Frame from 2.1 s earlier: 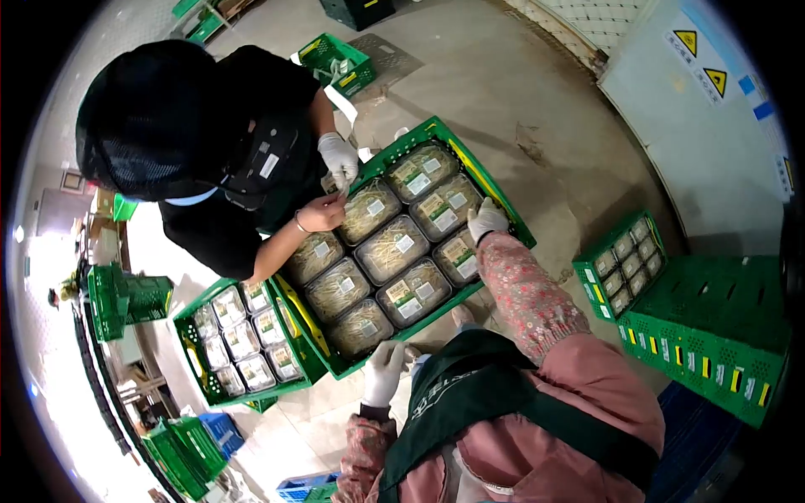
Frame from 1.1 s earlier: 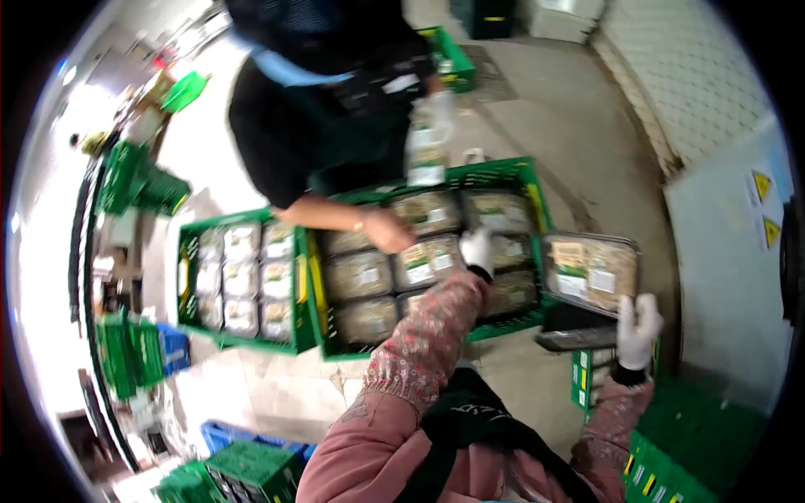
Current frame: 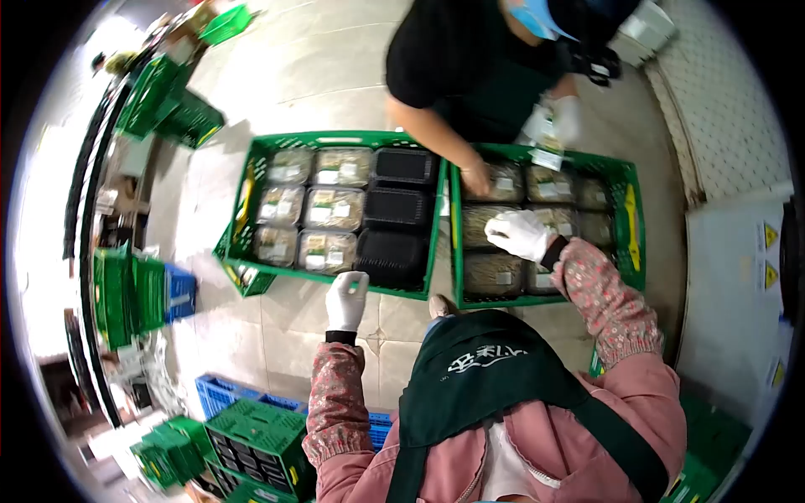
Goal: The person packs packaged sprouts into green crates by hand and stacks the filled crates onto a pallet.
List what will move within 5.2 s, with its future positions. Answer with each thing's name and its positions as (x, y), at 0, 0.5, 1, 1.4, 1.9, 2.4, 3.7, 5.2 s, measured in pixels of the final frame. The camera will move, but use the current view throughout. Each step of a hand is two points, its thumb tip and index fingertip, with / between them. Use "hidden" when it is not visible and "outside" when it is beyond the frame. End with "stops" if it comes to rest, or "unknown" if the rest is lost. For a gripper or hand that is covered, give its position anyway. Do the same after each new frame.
black tray of sprouts: (553, 226) (550, 226) (651, 228) (578, 203) (286, 184) (256, 154) (344, 159) (335, 160)
black tray of sprouts: (547, 277) (548, 271) (646, 273) (613, 249) (328, 179) (291, 113) (332, 202) (322, 202)
black tray of sprouts: (551, 184) (551, 184) (549, 183) (493, 255) (268, 249) (270, 242) (324, 249) (311, 250)
black tray of sprouts: (488, 228) (488, 228) (488, 228) (488, 228) (488, 228) (488, 228) (537, 213) (268, 159)
black tray of sprouts: (492, 275) (492, 275) (492, 275) (492, 275) (492, 275) (492, 275) (546, 264) (258, 194)
black tray of sprouts: (496, 182) (496, 182) (496, 182) (496, 182) hidden hidden (495, 180) (246, 230)
left hand: (367, 279)/(364, 278) (522, 250)/(521, 248) (543, 192)/(539, 196) (476, 271)/(470, 261) (275, 274)/(270, 279) (269, 273)/(263, 272) (476, 189)/(474, 201) (241, 194)/(230, 188)
right hand: (494, 232)/(497, 229) (574, 234)/(582, 236) (667, 247)/(670, 251) (627, 201)/(642, 202) (298, 177)/(304, 165) (272, 152)/(278, 142) (554, 227)/(562, 232) (429, 222)/(451, 206)

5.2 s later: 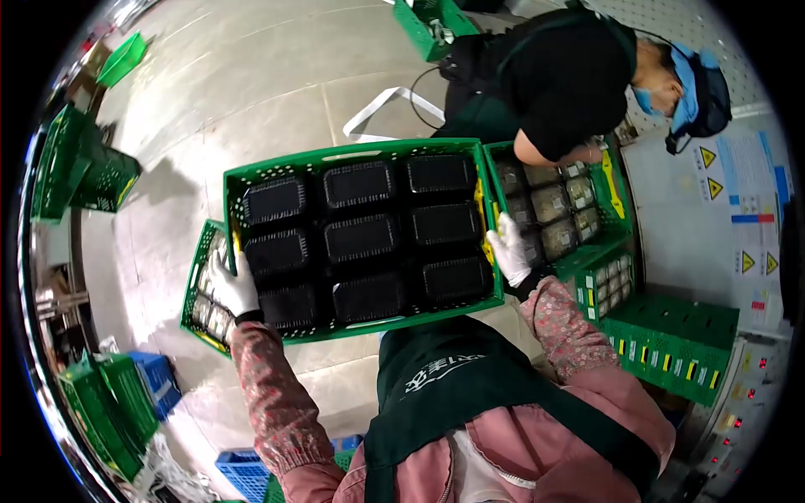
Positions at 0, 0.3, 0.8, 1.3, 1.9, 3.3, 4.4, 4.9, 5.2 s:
green crate with yellow handles: (361, 239) (364, 239) (363, 338) (471, 407) outside outside stops
black tray of sprouts: (441, 174) (441, 174) (352, 231) (396, 424) outside outside hidden hidden hidden
black tray of sprouts: (447, 224) (446, 224) (414, 277) (456, 383) outside outside hidden hidden hidden
black tray of sprouts: (454, 279) (456, 280) (470, 310) (508, 327) (600, 489) outside hidden hidden hidden
black tray of sprouts: (358, 184) (360, 184) (310, 341) (463, 466) outside outside hidden hidden hidden
black tray of sprouts: (360, 238) (362, 238) (370, 374) (506, 426) outside outside hidden hidden hidden
black tray of sprouts: (369, 298) (370, 300) (428, 400) (546, 385) (616, 474) outside hidden hidden hidden
black tray of sprouts: (274, 200) (271, 201) (302, 470) outside outside outside hidden hidden hidden
black tray of sprouts: (275, 251) (277, 254) (336, 438) (529, 448) (610, 496) outside hidden hidden hidden
black tray of sprouts: (287, 307) (287, 309) (400, 480) (608, 448) (675, 485) outside hidden hidden hidden
left hand: (241, 257)/(220, 253) (235, 244)/(226, 244) (318, 466)/(320, 462) (551, 479)/(549, 476) (643, 502)/(643, 502) outside outside outside outside
right hand: (490, 231)/(504, 211) (480, 222)/(485, 223) (449, 243)/(449, 247) (433, 359)/(438, 349) outside outside (611, 409)/(607, 411) (605, 411)/(601, 408) (616, 413)/(612, 411)

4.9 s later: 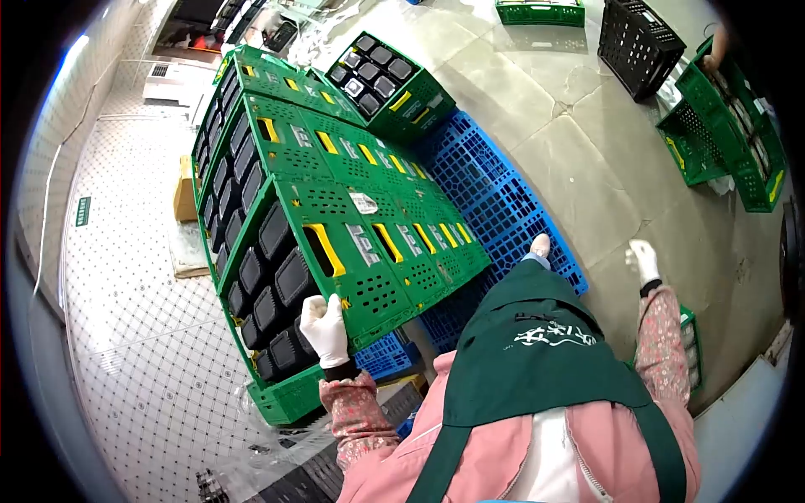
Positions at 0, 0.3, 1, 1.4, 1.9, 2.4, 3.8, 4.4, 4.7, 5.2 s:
green crate with yellow handles: (687, 352) (687, 352) (687, 352) (687, 352) (681, 370) (688, 338) (765, 327) (705, 108) (661, 33) (660, 11)
black tray of sprouts: hidden hidden (673, 348) (673, 348) (674, 349) (691, 310) (726, 406) (761, 197) (737, 101) (712, 48)
black tray of sprouts: hidden hidden (688, 336) (688, 336) (686, 336) (703, 302) (718, 383) (750, 223) (734, 128) (709, 64)
black tray of sprouts: hidden hidden (657, 360) (657, 360) (660, 361) (678, 318) hidden hidden hidden hidden
black tray of sprouts: hidden hidden (678, 371) (678, 371) (680, 371) (690, 337) (751, 367) (738, 141) (697, 52) (674, 11)
black tray of sprouts: hidden hidden (693, 361) (693, 361) (694, 361) (703, 330) (743, 346) (737, 176) (704, 83) (667, 22)
black tray of sprouts: hidden hidden (663, 381) (663, 381) (666, 381) (676, 344) (759, 390) (744, 104) (694, 19) outside
black tray of sprouts: hidden hidden (682, 391) (682, 391) (687, 389) (689, 363) hidden (706, 59) outside outside
black tray of sprouts: hidden hidden (697, 381) (697, 381) (699, 380) (702, 356) (777, 286) (712, 99) (650, 15) outside
black tray of sprouts: hidden hidden (669, 402) (669, 402) (675, 400) (679, 371) hidden hidden hidden outside
left hand: (333, 296)/(329, 305) (324, 226)/(311, 217) (754, 292)/(750, 292) (707, 319)/(699, 323) (681, 330)/(673, 332) (701, 291)/(699, 284) (744, 333)/(744, 321) (687, 171)/(679, 174) (664, 80)/(652, 81) (654, 12)/(659, 22)
right hand: (633, 247)/(631, 246) (650, 232)/(649, 230) (682, 374)/(679, 371) (680, 358)/(678, 358) (667, 355)/(666, 354) (666, 359)/(655, 357) unknown

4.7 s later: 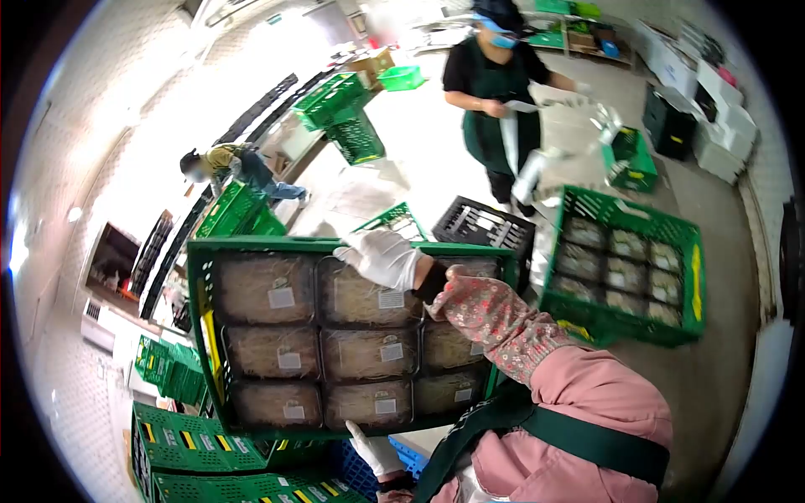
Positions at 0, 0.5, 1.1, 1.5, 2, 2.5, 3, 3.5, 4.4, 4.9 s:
green crate with yellow handles: (352, 340) (416, 219) (481, 227) (459, 216) stops
black tray of sprouts: (453, 345) (470, 219) (495, 210) (509, 204) (512, 204) (512, 204) (512, 204) (512, 204) (513, 189) (481, 158)
black tray of sprouts: (450, 392) (466, 255) (528, 251) (501, 234) (502, 234) (502, 234) (502, 234) (502, 234) (505, 227) (479, 200)
black tray of sprouts: (468, 273) (490, 175) (503, 178) (511, 179) stops
black tray of sprouts: (370, 353) (418, 213) (481, 213) (456, 198) stops
black tray of sprouts: (369, 405) (407, 248) (472, 242) (444, 225) stops
black tray of sprouts: (367, 293) (422, 178) (482, 185) (463, 175) stops
black tray of sprouts: (273, 352) (360, 210) (432, 207) (408, 196) stops
black tray of sprouts: (277, 405) (348, 244) (421, 235) (397, 221) stops
black tray of sprouts: (265, 288) (366, 175) (443, 182) (419, 173) stops
left hand: (346, 417)/(355, 407) (385, 260)/(400, 259) (443, 237)/(459, 248) (394, 263)/(407, 273) (339, 363)/(339, 370) (431, 328)/(432, 332) (482, 303)/(482, 306) (493, 262)/(496, 268) (495, 195)/(484, 205) (450, 170)/(446, 179)
right hand: (338, 246)/(349, 240) (390, 142)/(401, 145) (458, 168)/(464, 155) (433, 250)/(431, 231) (406, 288)/(426, 258) (515, 348)/(520, 357) (573, 347)/(572, 351) (562, 229)/(564, 223) (563, 214)/(560, 216) (518, 184)/(515, 193)

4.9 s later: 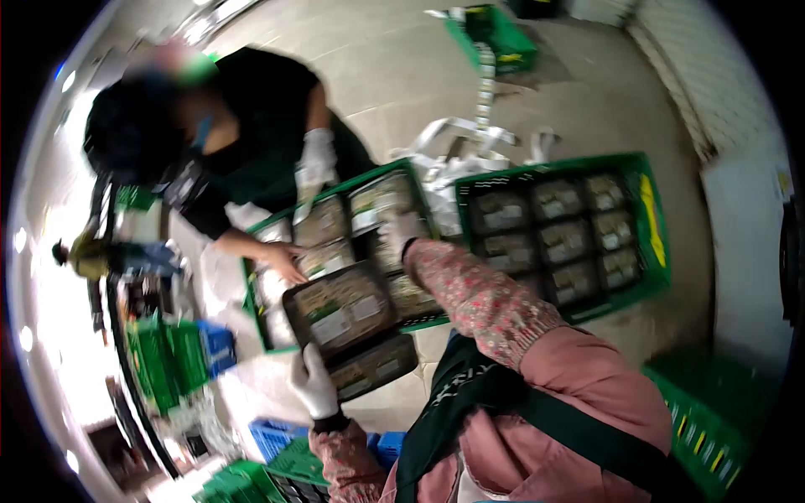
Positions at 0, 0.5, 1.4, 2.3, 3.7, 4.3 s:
black tray of sprouts: (337, 311) (583, 229) (617, 190) stops
black tray of sprouts: (374, 365) (571, 288) (627, 233) stops
black tray of sprouts: (381, 201) (663, 279) (655, 266) (643, 275) (635, 278) (635, 278)
black tray of sprouts: (327, 260) (327, 260) (327, 260) (327, 260) (437, 238) (566, 200)
black tray of sprouts: (339, 318) (339, 318) (339, 318) (339, 318) (455, 309) (576, 249)
black tray of sprouts: (320, 221) (320, 221) (320, 221) (320, 221) (316, 227) (452, 330)
left hand: (310, 345)/(314, 356) (546, 231)/(536, 244) (529, 276)/(531, 272) (606, 232)/(597, 229) (304, 247)/(315, 242) (458, 360)/(451, 349)
right hand: (392, 208)/(392, 216) (665, 296)/(666, 296) (636, 271)/(645, 261) (645, 263)/(641, 260) (476, 247)/(486, 247) (620, 220)/(622, 211)

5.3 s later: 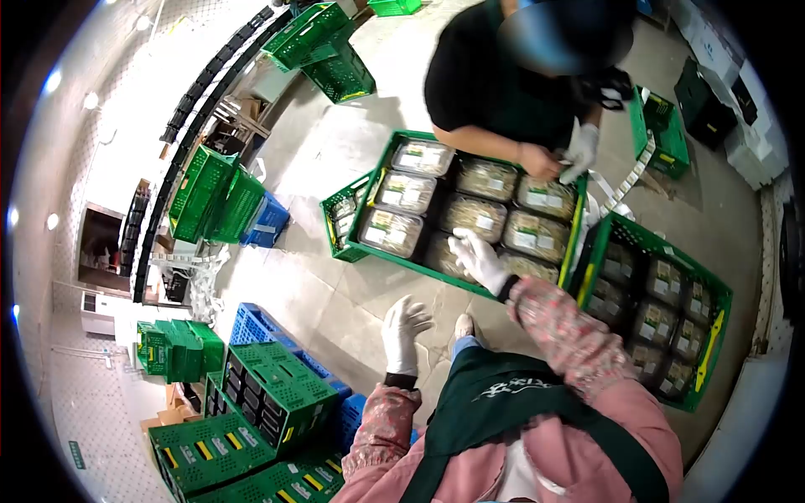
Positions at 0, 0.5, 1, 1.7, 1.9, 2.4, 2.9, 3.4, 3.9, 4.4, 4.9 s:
black tray of sprouts: (406, 192) (399, 183) (651, 265) (625, 260) stops
black tray of sprouts: (391, 231) (390, 226) (609, 327) (614, 301) stops
black tray of sprouts: (423, 157) (423, 157) (425, 164) (588, 352) (599, 345) (599, 345) (599, 345) (599, 345) (599, 345) (599, 345) hidden
black tray of sprouts: (537, 235) (537, 235) (537, 235) (537, 235) (537, 235) (537, 235) (539, 236) (518, 210) (610, 197) (734, 347) (701, 307)
black tray of sprouts: (531, 270) (531, 270) (531, 270) (531, 270) (531, 270) (531, 270) (528, 281) (520, 263) (600, 260) (733, 306) (690, 340)
black tray of sprouts: (548, 196) (548, 196) (548, 196) (548, 196) (548, 196) (548, 196) (548, 196) (548, 196) (587, 225) (716, 426) (724, 392)
left hand: (403, 307)/(413, 298) (331, 204)/(339, 202) (409, 176)/(403, 173) (586, 356)/(583, 357) (601, 362)/(598, 360) (524, 247)/(505, 246) (520, 242)/(503, 250) (500, 223)/(492, 232) (565, 198)/(550, 206) (725, 335)/(727, 329) (682, 312)/(681, 300)
right hand: (456, 246)/(459, 236) (411, 189)/(421, 193) (676, 315)/(677, 318) (661, 304)/(663, 296) (674, 336)/(671, 330) (664, 342)/(662, 333) (616, 269)/(611, 260) (564, 214)/(558, 219) (595, 235)/(593, 235) (704, 442)/(705, 441) (708, 410)/(708, 417)

